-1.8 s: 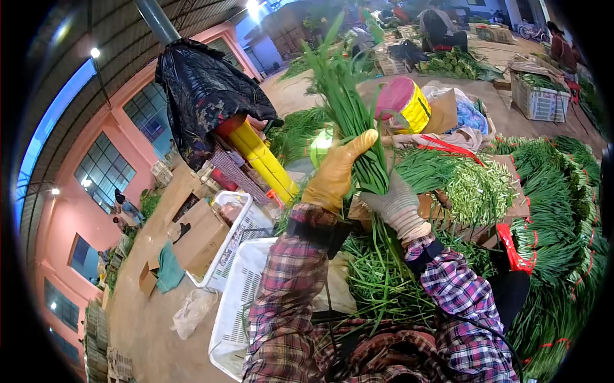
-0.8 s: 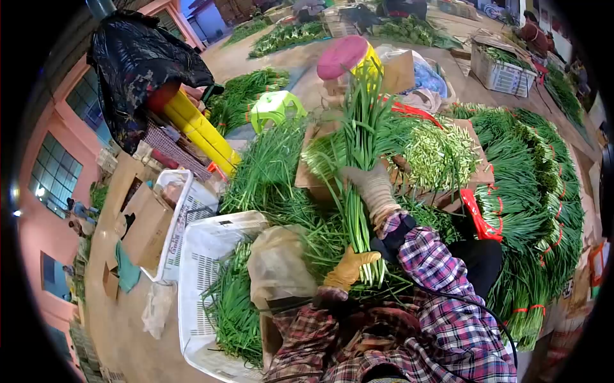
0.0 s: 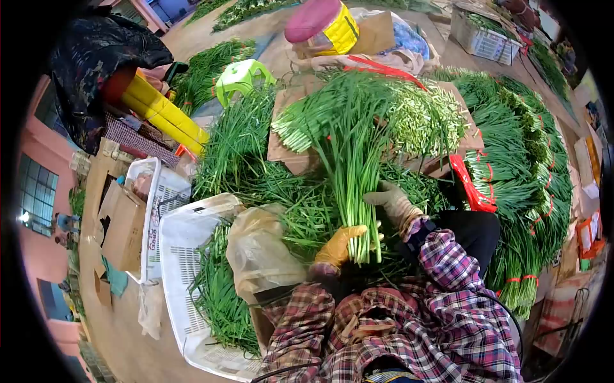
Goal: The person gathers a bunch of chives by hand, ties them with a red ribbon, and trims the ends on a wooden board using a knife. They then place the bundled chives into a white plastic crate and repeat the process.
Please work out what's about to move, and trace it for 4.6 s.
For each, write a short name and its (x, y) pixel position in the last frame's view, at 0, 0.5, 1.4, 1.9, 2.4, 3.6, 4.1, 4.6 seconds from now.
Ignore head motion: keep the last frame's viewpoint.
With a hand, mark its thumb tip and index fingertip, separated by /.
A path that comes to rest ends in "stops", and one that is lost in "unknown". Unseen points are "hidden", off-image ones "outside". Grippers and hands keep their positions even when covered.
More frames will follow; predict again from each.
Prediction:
left hand: (363, 225)/(375, 220) (359, 223)/(374, 216) (357, 219)/(370, 222) (352, 211)/(372, 213) (361, 217)/(372, 214) (366, 221)/(370, 216) (363, 225)/(373, 221) (359, 227)/(368, 226)
right hand: (365, 194)/(364, 180) (371, 191)/(372, 182) (372, 164)/(374, 163) (377, 178)/(369, 167) (390, 182)/(399, 169) (304, 226)/(308, 219) (361, 124)/(359, 119) (365, 151)/(373, 142)

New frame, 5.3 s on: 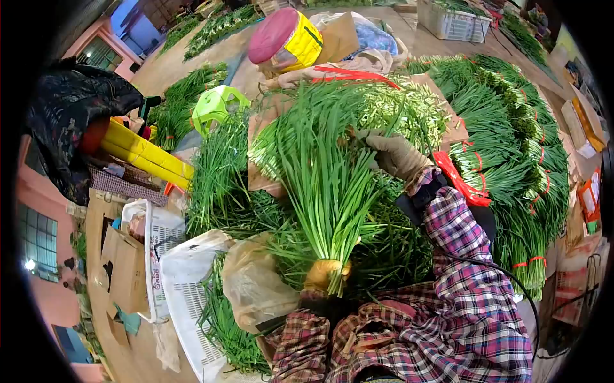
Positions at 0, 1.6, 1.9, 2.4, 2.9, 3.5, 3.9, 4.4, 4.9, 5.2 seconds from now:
bunch of green chives: (328, 191) (343, 164) (339, 202) (345, 199) (347, 201) (339, 208) (342, 211) (347, 210) (348, 207) (339, 211)
left hand: (337, 262)/(349, 256) (344, 264)/(347, 255) (349, 266)/(349, 252) (347, 274)/(350, 262) (346, 281)/(353, 263) (336, 287)/(346, 270) (344, 286)/(350, 273) (343, 276)/(347, 277) (344, 269)/(350, 270) (340, 267)/(343, 268)
right hand: (371, 136)/(359, 132) (232, 179)/(229, 170) (359, 114)/(360, 109) (372, 124)/(363, 121) (408, 132)/(384, 131) (390, 133)/(386, 137) (391, 132)/(387, 132) (393, 128)/(391, 129) (425, 81)/(426, 81) (454, 19)/(444, 16)

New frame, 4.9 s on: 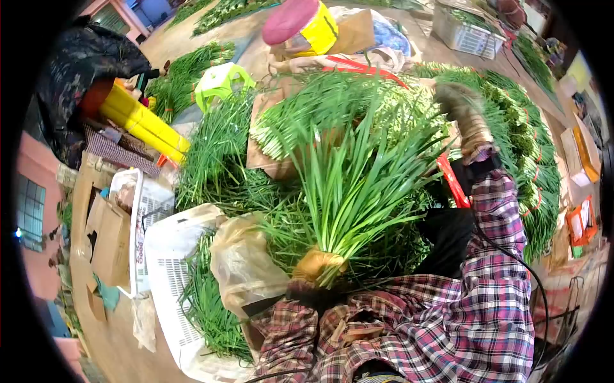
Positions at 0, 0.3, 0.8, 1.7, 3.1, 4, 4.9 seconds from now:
bunch of green chives: (350, 191) (340, 196) (372, 163) (343, 201) (335, 254) (341, 189) (338, 187)
single chive stalk: hidden hidden hidden hidden hidden (362, 218) (380, 226)
left hand: (341, 253)/(345, 256) (335, 252)/(338, 253) (339, 247)/(343, 252) (348, 255)/(349, 242) (344, 248)/(348, 231) (325, 247)/(353, 233) (321, 238)/(342, 222)
right hand: (441, 82)/(441, 83) (478, 32)/(468, 27) (211, 161)/(222, 151) (357, 166)/(362, 162) (136, 136)/(131, 126) (364, 206)/(359, 202) (375, 239)/(373, 241)

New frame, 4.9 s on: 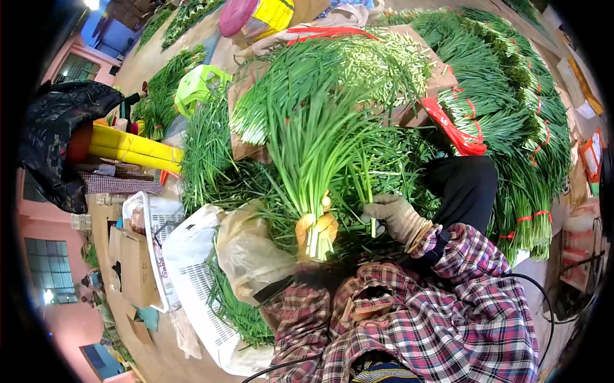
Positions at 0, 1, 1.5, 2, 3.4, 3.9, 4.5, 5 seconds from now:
bunch of green chives: (313, 158) (284, 159) (305, 172) (304, 155) (330, 167) (341, 145) (327, 124) (256, 44)
single chive stalk: (369, 190) (404, 156) (405, 64) hidden hidden hidden hidden hidden
left hand: (306, 215)/(326, 193) (302, 226)/(326, 203) (324, 227)/(336, 207) (334, 224)/(344, 215) (351, 227)/(350, 209) (358, 231)/(358, 209) (340, 191)/(335, 172) (246, 97)/(248, 88)
right hand: (365, 205)/(365, 207) (387, 199)/(389, 203) (403, 107)/(385, 97) (250, 190)/(251, 174) (361, 166)/(353, 156) (350, 179)/(343, 160) (346, 119)/(336, 106) (312, 126)/(309, 123)

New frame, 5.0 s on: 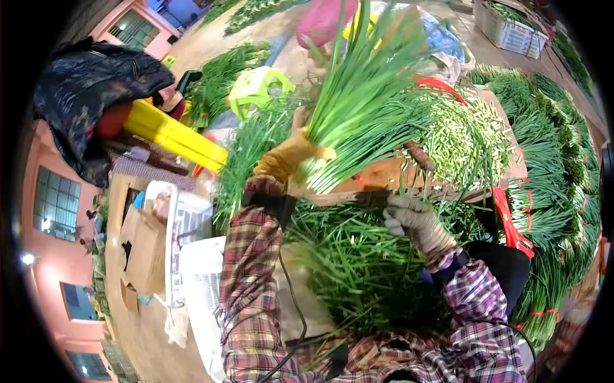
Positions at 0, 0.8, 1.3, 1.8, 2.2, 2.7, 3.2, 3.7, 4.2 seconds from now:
bunch of green chives: (360, 86) (361, 124) (356, 132) (355, 130) (358, 130) (359, 132) (360, 132) (359, 131) (359, 127)
left hand: (334, 151)/(336, 136) (330, 149)/(338, 139) (306, 150)/(309, 144) (286, 142)/(286, 139) (297, 129)/(288, 125) (295, 144)/(290, 141) (295, 132)/(293, 131) (303, 148)/(304, 146) (314, 125)/(313, 127)
right hand: (398, 209)/(392, 198) (316, 139)/(313, 127) (314, 142)/(318, 134) (311, 142)/(319, 141) (313, 143)/(318, 139) stops

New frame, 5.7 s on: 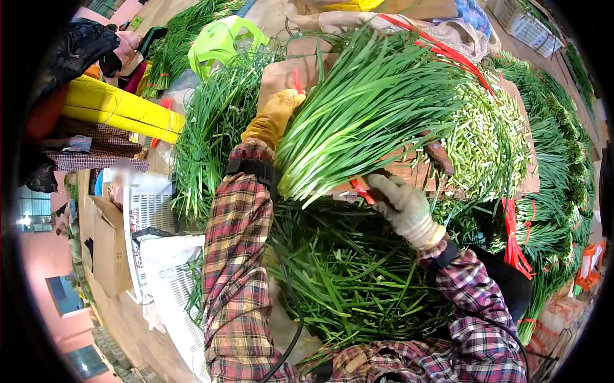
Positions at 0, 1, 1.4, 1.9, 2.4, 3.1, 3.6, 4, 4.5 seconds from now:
bunch of green chives: (360, 115) (358, 97) (365, 93) (366, 95) (349, 121) (304, 62) (401, 83) (394, 126) (390, 123)
red ribbon tie: (359, 188) (318, 98) (317, 95) (325, 104) (325, 128) (290, 127) (327, 139) (341, 125) (338, 121)
left hand: (301, 90)/(303, 91) (312, 98)/(315, 97) (312, 109)/(311, 106) (321, 126)/(318, 120) (335, 85)/(348, 104) (303, 88)/(304, 78) (391, 103)/(375, 58) (335, 201)/(314, 115) (324, 165)/(315, 125)
right hand: (384, 198)/(376, 178) (313, 107)/(319, 85) (312, 100)/(312, 98) (320, 108)/(319, 104) (343, 129)/(341, 132) (320, 139)/(311, 136) (318, 149)/(315, 142) (355, 127)/(348, 130) (344, 126)/(342, 129)

